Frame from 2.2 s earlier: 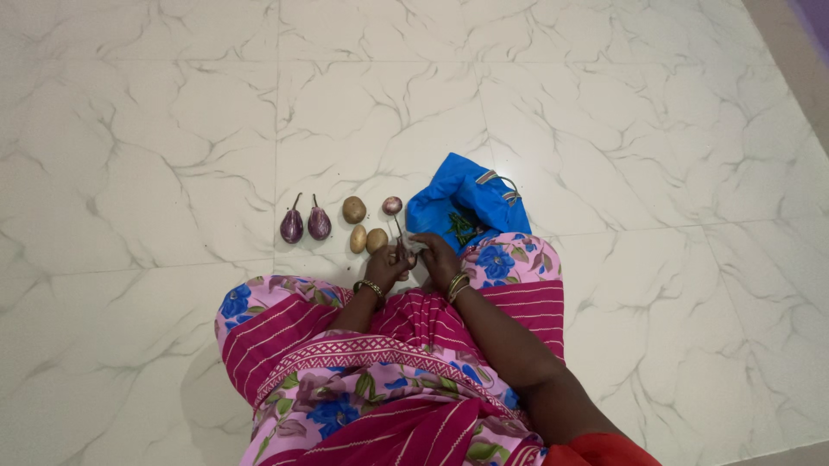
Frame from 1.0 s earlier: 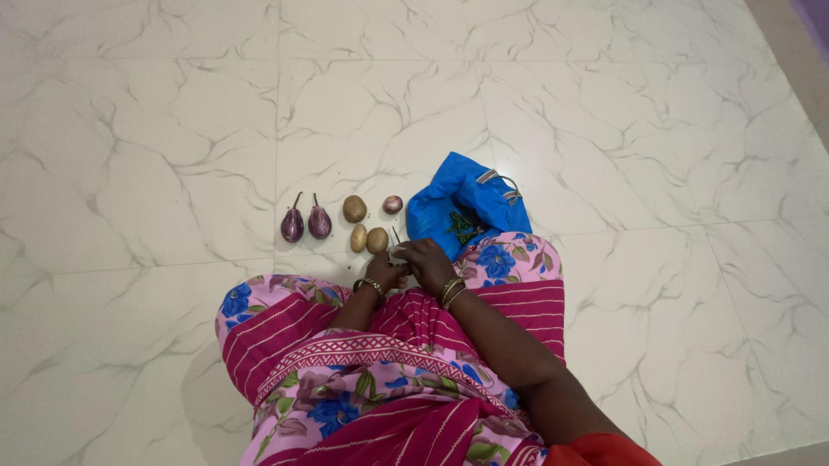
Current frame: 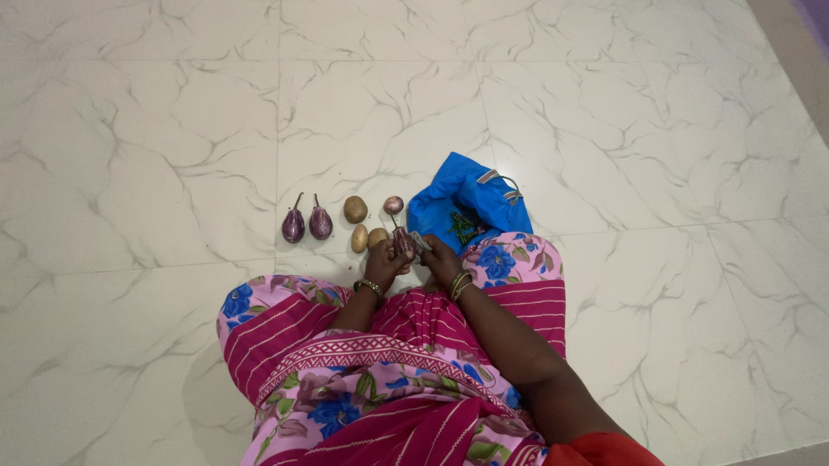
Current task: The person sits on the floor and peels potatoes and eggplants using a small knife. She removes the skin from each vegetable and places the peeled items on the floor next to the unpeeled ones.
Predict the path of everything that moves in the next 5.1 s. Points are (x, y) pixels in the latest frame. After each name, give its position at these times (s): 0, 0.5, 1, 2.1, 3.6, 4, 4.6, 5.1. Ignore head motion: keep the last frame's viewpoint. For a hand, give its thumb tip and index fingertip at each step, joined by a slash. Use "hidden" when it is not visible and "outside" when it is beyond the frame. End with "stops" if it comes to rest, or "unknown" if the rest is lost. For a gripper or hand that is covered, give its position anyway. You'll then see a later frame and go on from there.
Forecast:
small purple eggplant: (403, 243) (386, 242) (407, 254) (394, 242) hidden (293, 223) stops
small grey wiping cloth: (420, 242) (403, 247) (412, 243) (406, 249) (420, 243) (479, 204) (465, 214) (480, 205)
left hand: (409, 253)/(405, 245) (395, 250)/(391, 237) (410, 256)/(410, 250) (405, 253)/(402, 252) (314, 211)/(294, 215) (320, 216)/(294, 209) (314, 221)/(295, 212) (332, 213)/(317, 197)
right hand: (420, 252)/(414, 244) (416, 256)/(406, 240) (425, 251)/(414, 235) (423, 257)/(409, 240) (430, 253)/(422, 242) (487, 212)/(482, 201) (464, 214)/(466, 211) (483, 205)/(487, 199)

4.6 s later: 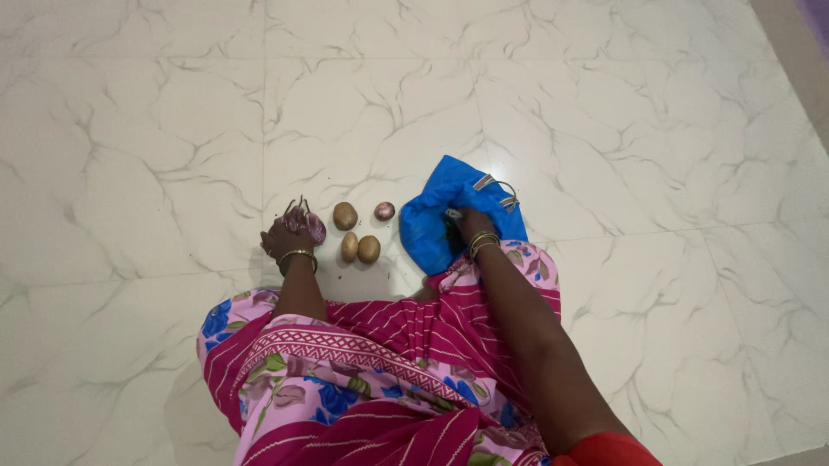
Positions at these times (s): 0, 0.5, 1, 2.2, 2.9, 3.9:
small grey wiping cloth: (455, 214) (469, 203) hidden (466, 213) (465, 220) (474, 190)
blue cloth bag: (460, 211) (468, 207) (499, 185) (479, 194) stops
left hand: (301, 222)/(282, 214) (319, 214)/(303, 198) (410, 260)/(416, 244) (412, 278)/(412, 263) stops
right hand: (454, 213)/(455, 210) (472, 203)/(476, 197) (501, 174)/(500, 159) (467, 220)/(469, 198) (466, 226)/(468, 212) (478, 196)/(482, 189)

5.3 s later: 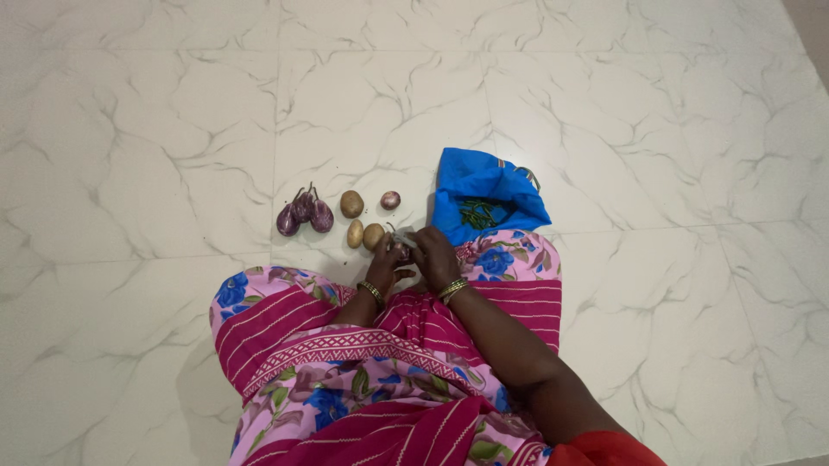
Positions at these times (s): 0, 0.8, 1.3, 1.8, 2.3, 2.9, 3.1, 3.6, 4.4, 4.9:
small purple eggplant: (402, 251) (405, 247) (394, 250) (402, 243) (393, 243) (393, 231) (396, 232) (391, 225) (397, 217) (391, 224)
small grey wiping cloth: (405, 237) (416, 238) (394, 244) (414, 237) (399, 239) (411, 230) (412, 228) (413, 228) (424, 228) (418, 227)
left hand: (399, 245)/(393, 231) (411, 254)/(398, 230) (402, 261)/(391, 234) (408, 253)/(392, 229) (404, 258)/(399, 232) (395, 226)/(382, 210) (397, 227)/(387, 207) (393, 226)/(391, 199) (410, 229)/(393, 199) (408, 238)/(386, 202)
right hand: (413, 250)/(408, 235) (426, 250)/(416, 233) (415, 263)/(396, 246) (424, 251)/(417, 230) (417, 262)/(398, 243) (420, 248)/(417, 222) (422, 242)/(422, 213) (430, 222)/(428, 211) (437, 212)/(437, 212) (418, 226)/(423, 216)

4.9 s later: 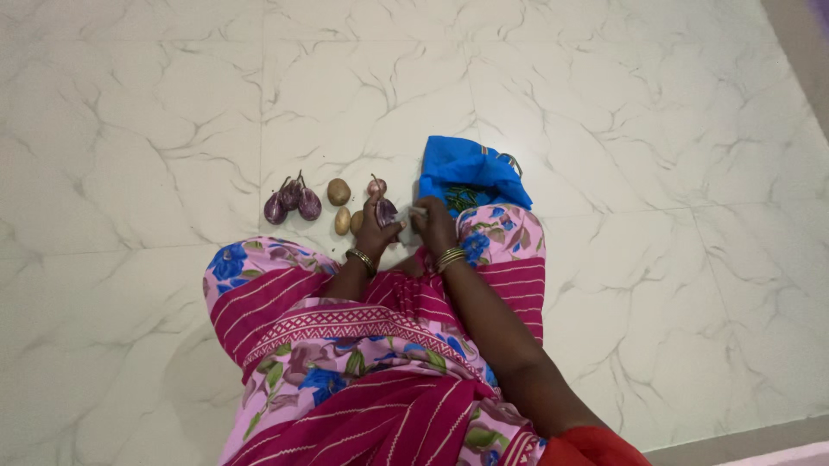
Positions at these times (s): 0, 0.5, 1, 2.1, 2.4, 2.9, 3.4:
small purple eggplant: (385, 212) (388, 221) (395, 235) (396, 242) (393, 242) (397, 241) (379, 229)
small grey wiping cloth: (412, 216) (407, 221) (389, 242) (400, 239) (389, 247) (404, 230) (403, 234)
left hand: (402, 226)/(380, 190) (393, 231)/(375, 197) (401, 251)/(392, 223) (404, 252)/(394, 229) (401, 256)/(389, 233) (403, 251)/(392, 230) (386, 234)/(378, 219)
right hand: (412, 214)/(418, 205) (408, 227)/(407, 210) (401, 252)/(388, 237) (410, 243)/(400, 230) (400, 254)/(388, 242) (413, 238)/(404, 225) (411, 244)/(408, 230)

